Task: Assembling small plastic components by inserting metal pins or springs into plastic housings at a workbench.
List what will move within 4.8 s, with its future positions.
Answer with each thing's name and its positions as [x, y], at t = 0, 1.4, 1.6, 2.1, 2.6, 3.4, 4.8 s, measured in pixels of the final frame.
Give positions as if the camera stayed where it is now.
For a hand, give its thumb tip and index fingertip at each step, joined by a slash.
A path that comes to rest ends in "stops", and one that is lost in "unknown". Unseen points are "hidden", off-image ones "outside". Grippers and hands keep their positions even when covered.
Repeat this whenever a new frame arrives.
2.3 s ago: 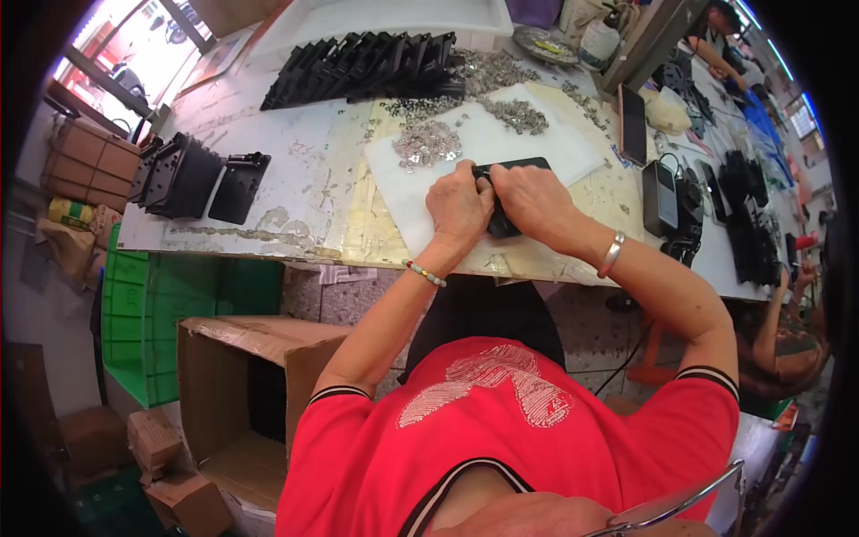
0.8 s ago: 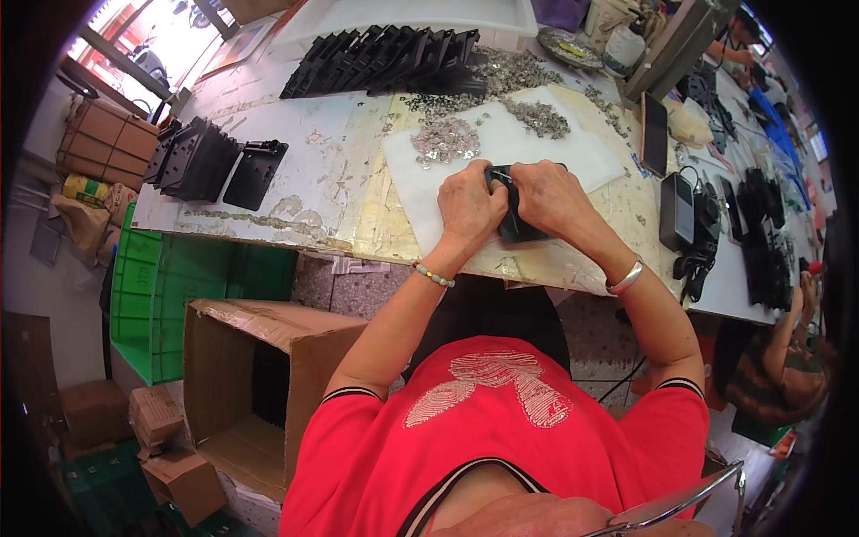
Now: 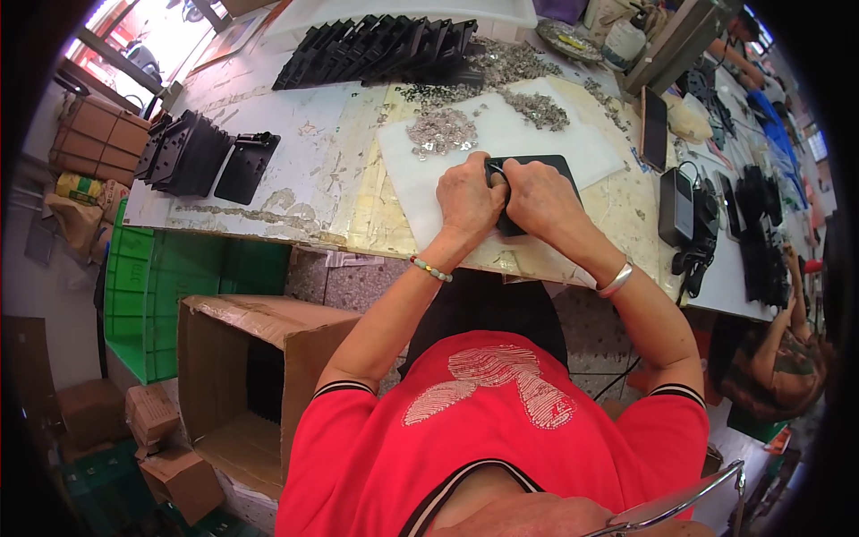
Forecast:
black plastic housing: [517, 195] [535, 195] [541, 210] [548, 217] [517, 213] [501, 216] [506, 215]
small green-handled screwdriver: [499, 170] [572, 154] [585, 174] [606, 204] hidden hidden [547, 98]
left hand: [496, 178]/[486, 162] [493, 176]/[487, 157] [505, 182]/[506, 161] [503, 174]/[504, 155] [485, 174]/[488, 155] [460, 198]/[455, 169] [465, 194]/[460, 172]
right hand: [512, 186]/[518, 184] [562, 150]/[576, 144] [573, 184]/[574, 190] [587, 212]/[591, 211] [540, 265]/[547, 256] [522, 183]/[511, 191] [523, 87]/[532, 131]

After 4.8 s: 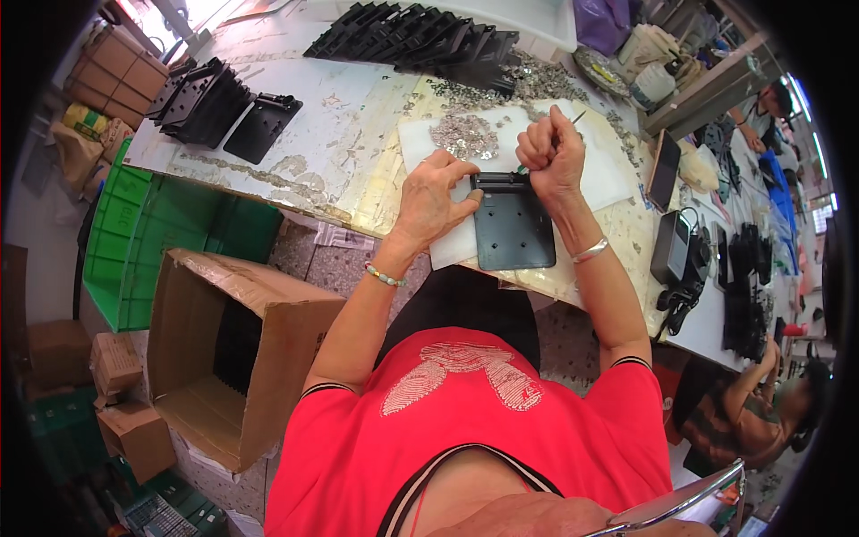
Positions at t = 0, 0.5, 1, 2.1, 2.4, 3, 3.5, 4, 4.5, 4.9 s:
black plastic housing: [511, 223] [510, 222] [517, 223] [519, 219] [518, 219] [519, 221] [522, 224] [532, 213] [517, 173] [525, 147]
small green-handled screwdriver: [574, 121] [590, 128] [604, 135] [590, 155] [609, 157] [587, 158] [594, 145] [589, 145] [586, 145] [605, 145]
left hand: [475, 194]/[475, 172] [475, 195]/[473, 173] [477, 198]/[474, 176] [501, 197]/[501, 178] [500, 198]/[501, 179] [500, 195]/[502, 177] [496, 196]/[498, 176] [493, 182]/[497, 163] [477, 163]/[470, 146] [463, 173]/[460, 153]
right hand: [554, 105]/[554, 148] [544, 114]/[541, 157] [586, 118]/[582, 156] [574, 137]/[560, 177] [591, 138]/[579, 178] [565, 138]/[556, 179] [575, 128]/[568, 166] [536, 153]/[541, 180] [559, 139]/[553, 151] [576, 132]/[566, 141]

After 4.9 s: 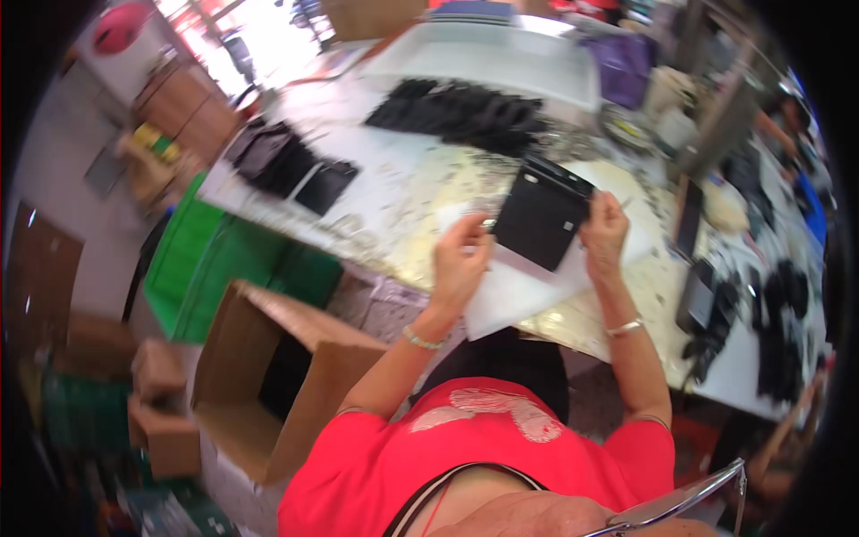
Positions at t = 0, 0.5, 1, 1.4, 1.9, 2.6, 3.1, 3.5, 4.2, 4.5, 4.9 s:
black plastic housing: [542, 213] [499, 222] [326, 182] stops
small green-handled screwdriver: [624, 204] [574, 246] [515, 290] [560, 198] [747, 230] [755, 245] [719, 274] [668, 308] [661, 296] [645, 273] [585, 244]
white foam sheet: [540, 258] [540, 258] [540, 258] [540, 258] [540, 258] [540, 258] [540, 258] [540, 258] [543, 241] [543, 240] [535, 254]
left hand: [494, 238]/[493, 220] [476, 223]/[491, 221] [307, 192]/[316, 193] [297, 192]/[303, 195] [390, 255]/[390, 230] [474, 331]/[477, 297] [476, 320]/[479, 294] [479, 320]/[483, 296] [479, 315]/[491, 294] [467, 305]/[483, 284] [442, 292]/[464, 280]
right hand: [597, 195]/[588, 205] [521, 267]/[517, 254] [517, 269]/[513, 264] [569, 215]/[568, 199] [757, 224]/[755, 219] [773, 241]/[765, 241] [762, 240]/[755, 237] [677, 268]/[661, 263] [650, 282]/[634, 285] [632, 269]/[618, 277] [584, 258]/[579, 266]

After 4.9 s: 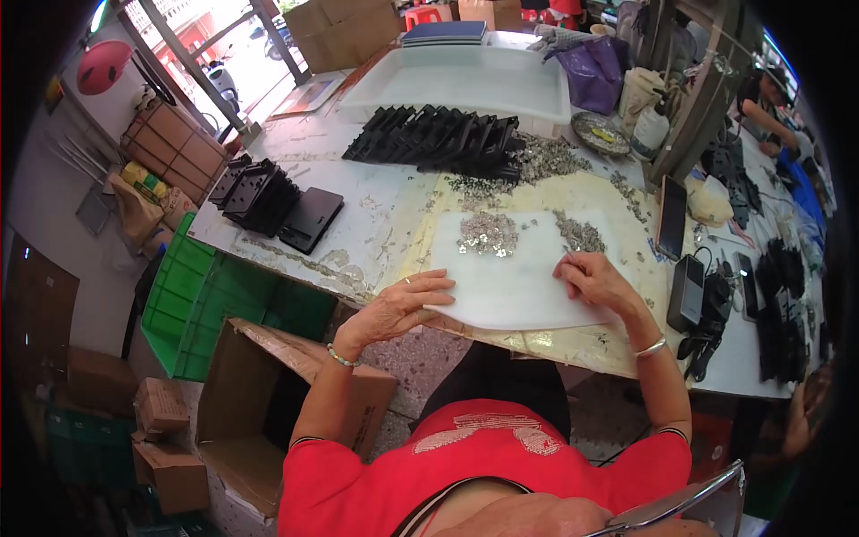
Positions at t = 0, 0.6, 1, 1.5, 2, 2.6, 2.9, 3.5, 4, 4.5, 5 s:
black plastic housing: hidden hidden hidden hidden hidden [759, 161] [761, 162] [770, 233] [708, 237] [677, 270] [660, 297]
small green-handled screwdriver: [568, 254] [566, 253] [564, 252] [665, 191] [748, 209] [746, 191] [752, 185] [777, 279] [751, 287] [720, 324] [693, 347]
left hand: [430, 317]/[450, 303] [351, 141]/[345, 140] [350, 133]/[347, 134] [589, 340]/[618, 325] [599, 356]/[629, 338] [583, 372]/[601, 354] [599, 358]/[614, 341] [597, 366]/[620, 348] [608, 357]/[632, 339] [617, 344]/[633, 325] [627, 332]/[628, 330]
right hand: [568, 267]/[563, 276] [560, 269]/[554, 274] [562, 271]/[558, 279] [672, 182]/[669, 188] [755, 204]/[752, 203] [760, 186]/[755, 184] [763, 182]/[761, 180] [782, 263]/[781, 265] [737, 267]/[732, 265] [707, 302]/[699, 301] [682, 325]/[676, 324]

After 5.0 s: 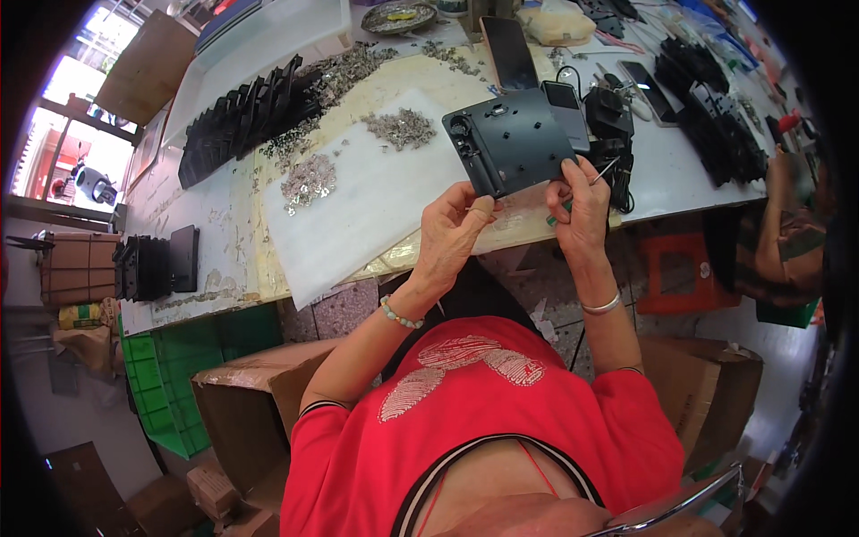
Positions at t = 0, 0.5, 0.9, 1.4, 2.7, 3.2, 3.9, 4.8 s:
black plastic housing: [510, 142] [510, 151] [509, 150] [512, 149] [497, 173] [456, 206] [457, 209] [462, 215]
left hand: [489, 199]/[496, 195] [475, 195]/[490, 202] [483, 194]/[489, 199] [480, 185]/[489, 195] [431, 171]/[457, 162] [410, 189]/[442, 178] [425, 195]/[437, 176] [442, 206]/[446, 184]
right hand: [567, 160]/[558, 162] [561, 169]/[553, 175] [562, 171]/[553, 175] [564, 171]/[554, 174] [564, 189]/[558, 185] [525, 227]/[511, 212] [529, 225]/[514, 211] [535, 224]/[514, 208]

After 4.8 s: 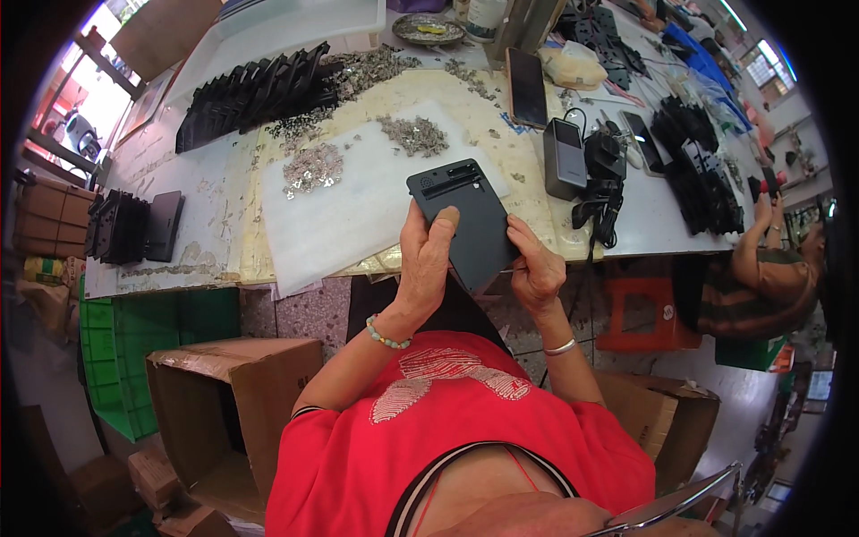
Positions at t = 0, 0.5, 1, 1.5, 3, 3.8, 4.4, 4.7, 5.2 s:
black plastic housing: [468, 224] [485, 257] [489, 255] [488, 254] [489, 256] [496, 251] [552, 194] [543, 202] [533, 208]
small green-handled screwdriver: hidden hidden hidden hidden hidden hidden [557, 275] [551, 289] [549, 291]
left hand: [451, 213]/[456, 194] [472, 260]/[472, 232] [488, 258]/[473, 228] [488, 258]/[473, 229] [486, 268]/[468, 241] [506, 270]/[478, 238] [487, 231]/[460, 204] [496, 224]/[494, 208] [492, 222]/[499, 221]
right hand: [528, 245]/[513, 227] [522, 270]/[522, 257] [516, 273]/[524, 257] [520, 274]/[523, 258] [530, 264]/[527, 252] [516, 268]/[528, 252] [555, 245]/[553, 238] [551, 252]/[547, 241] [545, 255]/[536, 247]

